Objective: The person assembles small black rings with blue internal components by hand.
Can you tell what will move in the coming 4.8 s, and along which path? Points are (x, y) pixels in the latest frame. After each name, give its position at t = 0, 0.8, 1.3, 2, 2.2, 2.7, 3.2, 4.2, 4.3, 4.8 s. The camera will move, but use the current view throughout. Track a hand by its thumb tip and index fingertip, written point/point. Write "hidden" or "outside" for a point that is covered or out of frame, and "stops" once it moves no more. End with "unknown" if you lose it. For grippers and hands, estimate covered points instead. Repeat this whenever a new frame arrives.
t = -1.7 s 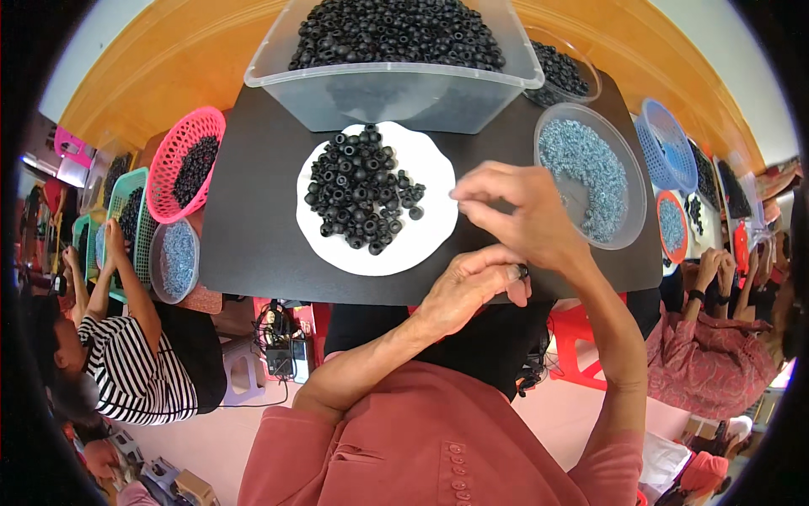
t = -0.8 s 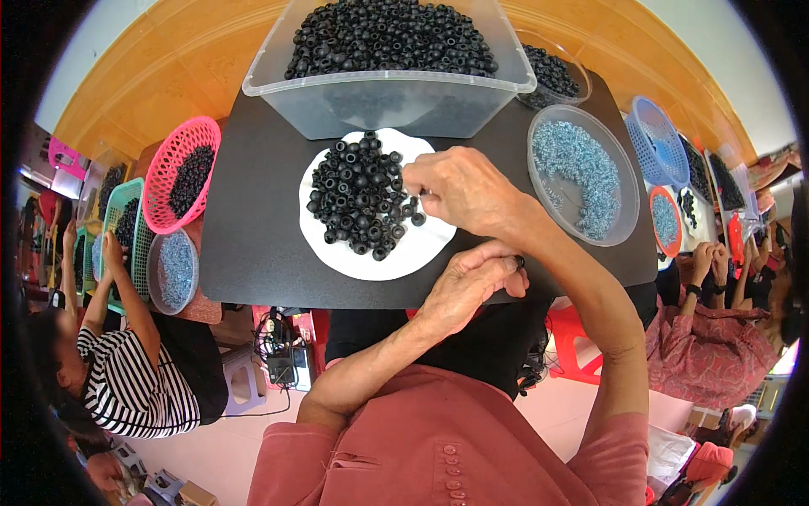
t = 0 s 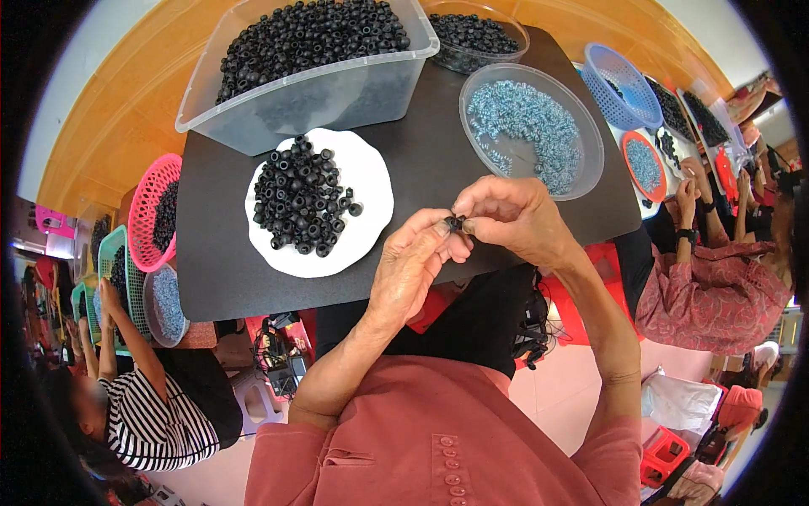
black ring: (451, 224) (453, 227) (450, 230) (470, 250) (470, 246) (468, 242) (484, 121) hidden hidden hidden
black ring: (355, 209) (355, 209) (355, 209) (355, 209) (355, 209) (355, 209) (355, 209) (368, 203) (387, 198) (439, 217)
left hand: (436, 225)/(458, 220) (439, 227)/(459, 224) (439, 228)/(458, 223) (456, 242)/(468, 252) (462, 242)/(469, 259) (453, 237)/(470, 249) (441, 227)/(459, 230) (448, 233)/(467, 240) (439, 227)/(460, 232) (426, 216)/(451, 218)
right hand: (470, 223)/(462, 215) (466, 232)/(458, 225) (465, 235)/(461, 227) (473, 267)/(461, 247) (471, 264)/(470, 249) (472, 260)/(459, 240) (485, 136)/(486, 123) (380, 212)/(365, 197) (401, 209)/(381, 189) (455, 227)/(448, 203)

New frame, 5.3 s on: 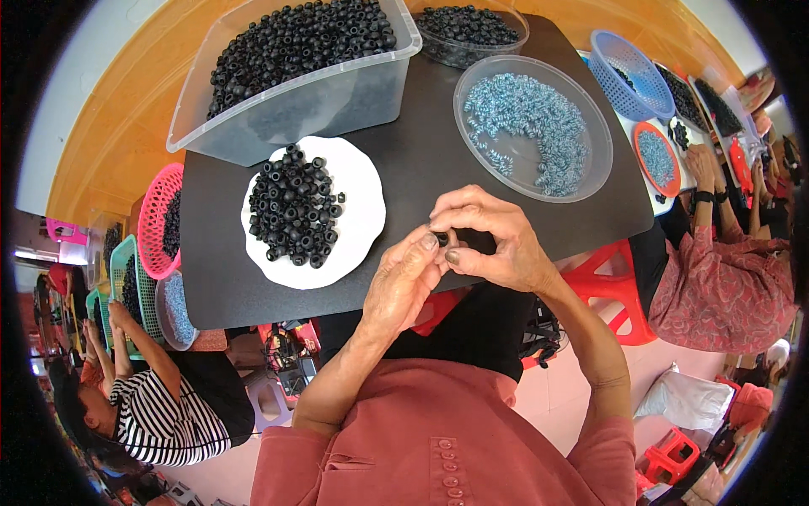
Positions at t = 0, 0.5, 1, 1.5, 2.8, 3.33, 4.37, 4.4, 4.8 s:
black ring: (441, 238) (448, 235) (441, 237) (442, 236) (443, 226) (444, 230) (460, 229) stops
left hand: (426, 233)/(455, 231) (430, 232)/(453, 228) (428, 236)/(453, 240) (429, 236)/(454, 237) (428, 226)/(458, 228) (429, 228)/(459, 233) (446, 231)/(470, 235) stops
right hand: (457, 255)/(441, 229) (455, 248)/(452, 227) (519, 160)/(512, 147) (528, 145)/(527, 139) (460, 226)/(452, 217) (455, 226)/(457, 225) (365, 188)/(355, 181) (361, 190)/(350, 184) (359, 194)/(345, 190)

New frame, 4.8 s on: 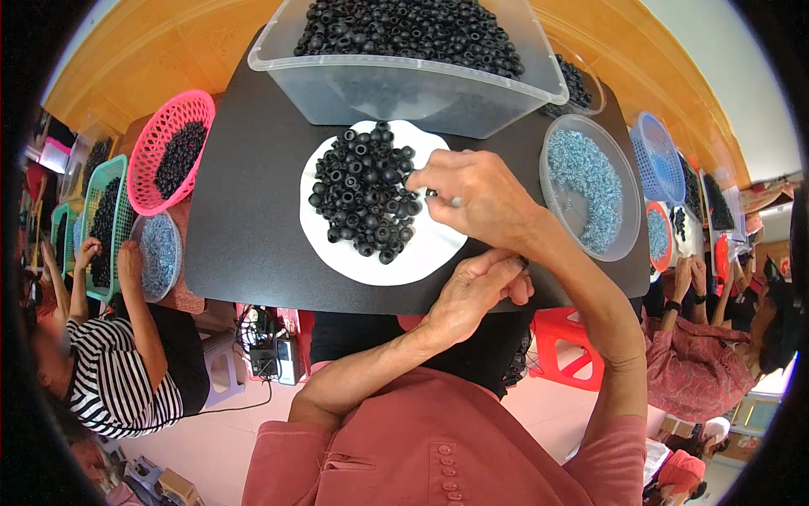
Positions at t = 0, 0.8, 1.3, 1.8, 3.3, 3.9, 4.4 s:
black ring: (525, 263) (516, 263) (518, 264) (512, 258) (520, 283) (517, 263) (516, 261)
small black ring insert: (430, 192) (529, 263) (525, 265) hidden hidden hidden hidden
left hand: (514, 261)/(528, 269) (507, 257)/(521, 271) (508, 258)/(520, 270) (505, 254)/(519, 257) (519, 280)/(518, 290) (508, 259)/(521, 266) (509, 259)/(519, 264)
right hand: (439, 199)/(427, 191) (534, 270)/(530, 262) (536, 265)/(531, 260) (527, 263)/(524, 258) (518, 298)/(523, 278) (523, 277)/(533, 271) (521, 277)/(531, 272)

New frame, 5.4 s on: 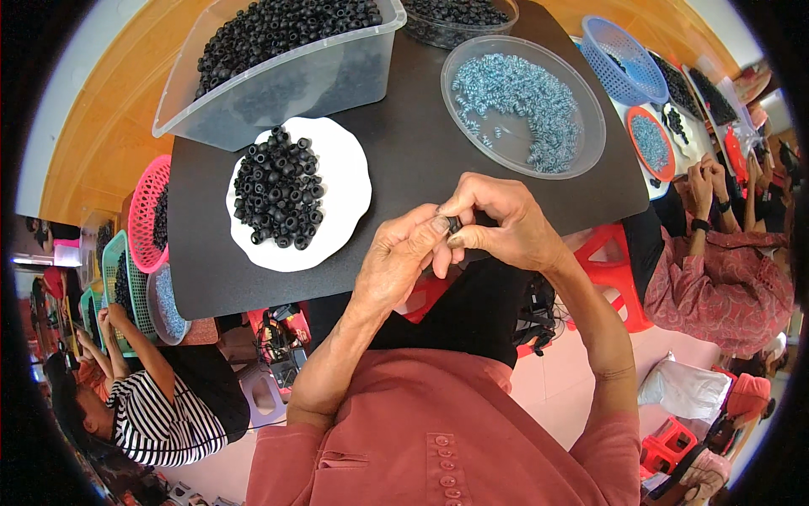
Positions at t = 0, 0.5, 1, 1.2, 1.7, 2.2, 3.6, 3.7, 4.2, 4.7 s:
black ring: (453, 224) (441, 216) (441, 209) (435, 209) outside hidden hidden hidden hidden hidden
left hand: (438, 217)/(458, 232) (423, 204)/(452, 226) (427, 201)/(450, 222) (419, 199)/(447, 218) (438, 208)/(469, 232) (474, 240)/(486, 245) (414, 203)/(431, 191) (418, 203)/(435, 192) (412, 210)/(428, 202) (417, 210)/(433, 206)
right hand: (454, 239)/(450, 218) (443, 232)/(444, 213) (441, 216)/(443, 204) (438, 217)/(443, 199) outside (337, 157)/(317, 151) (443, 215)/(432, 190) (445, 212)/(432, 190) (495, 156)/(490, 141) (520, 117)/(515, 104)

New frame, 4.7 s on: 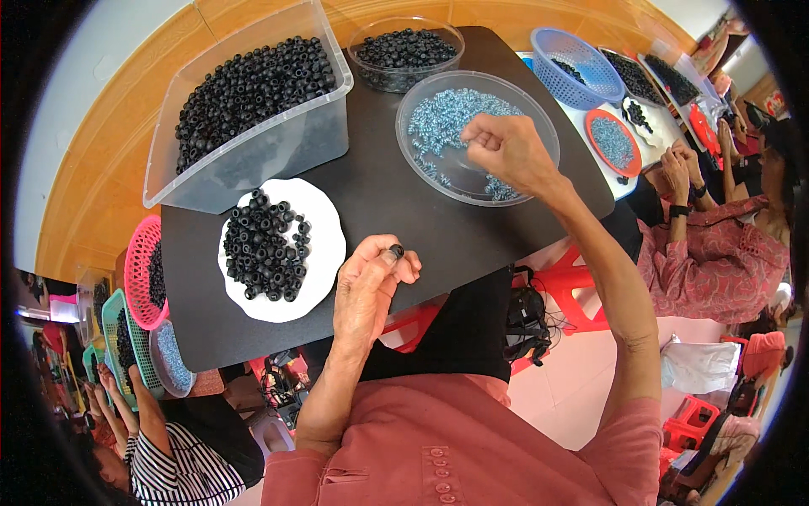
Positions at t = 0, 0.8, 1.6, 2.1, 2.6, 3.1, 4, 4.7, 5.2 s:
small blue component: hidden hidden hidden hidden hidden hidden (428, 207) (403, 247) (403, 247)
right hand: (474, 149)/(468, 137) (488, 169)/(487, 167) (479, 128)/(472, 123) (470, 174)/(462, 166) (473, 145)/(489, 148) (490, 155)/(489, 148) (440, 208)/(428, 203) (420, 252)/(415, 243) (412, 243)/(409, 240)

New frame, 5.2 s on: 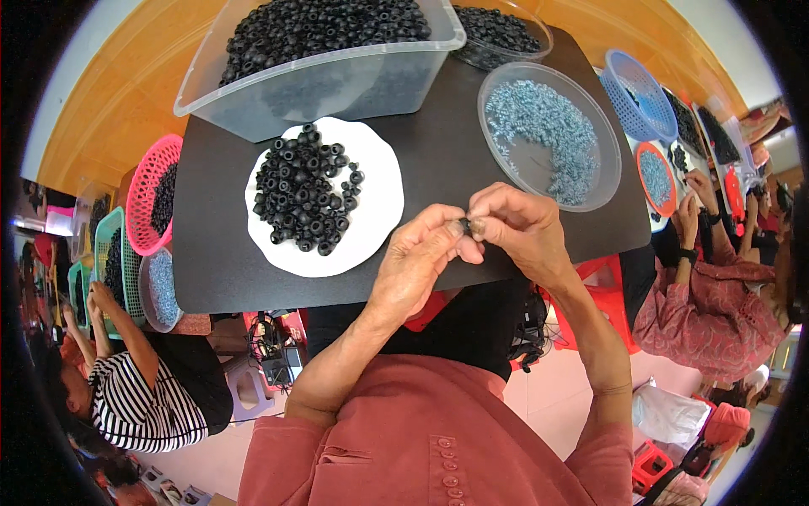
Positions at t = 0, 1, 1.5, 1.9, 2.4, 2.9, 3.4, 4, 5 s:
black ring: (464, 225) (483, 231) (478, 265) (468, 269) (442, 239) (440, 239) (447, 224) (455, 220) (461, 226)
small blue component: (466, 225) (475, 251) (479, 264) (470, 268) (444, 238) (441, 238) (450, 224) hidden hidden
small black ring insert: hidden (379, 159) (465, 209) (462, 216) (460, 212) (462, 216) (465, 220) (465, 220) (466, 229)
left hand: (453, 225)/(473, 223) (474, 234)/(490, 228) (467, 264)/(485, 263) (453, 266)/(474, 262) (430, 236)/(450, 235) (427, 235)/(447, 234) (434, 224)/(454, 223) (447, 218)/(463, 222) (453, 225)/(465, 225)
right hand: (478, 223)/(476, 219) (393, 163)/(384, 150) (479, 212)/(466, 198) (472, 221)/(469, 207) (475, 219)/(471, 205) (469, 218)/(454, 207) (474, 222)/(465, 211) (478, 228)/(475, 216) (473, 238)/(477, 231)

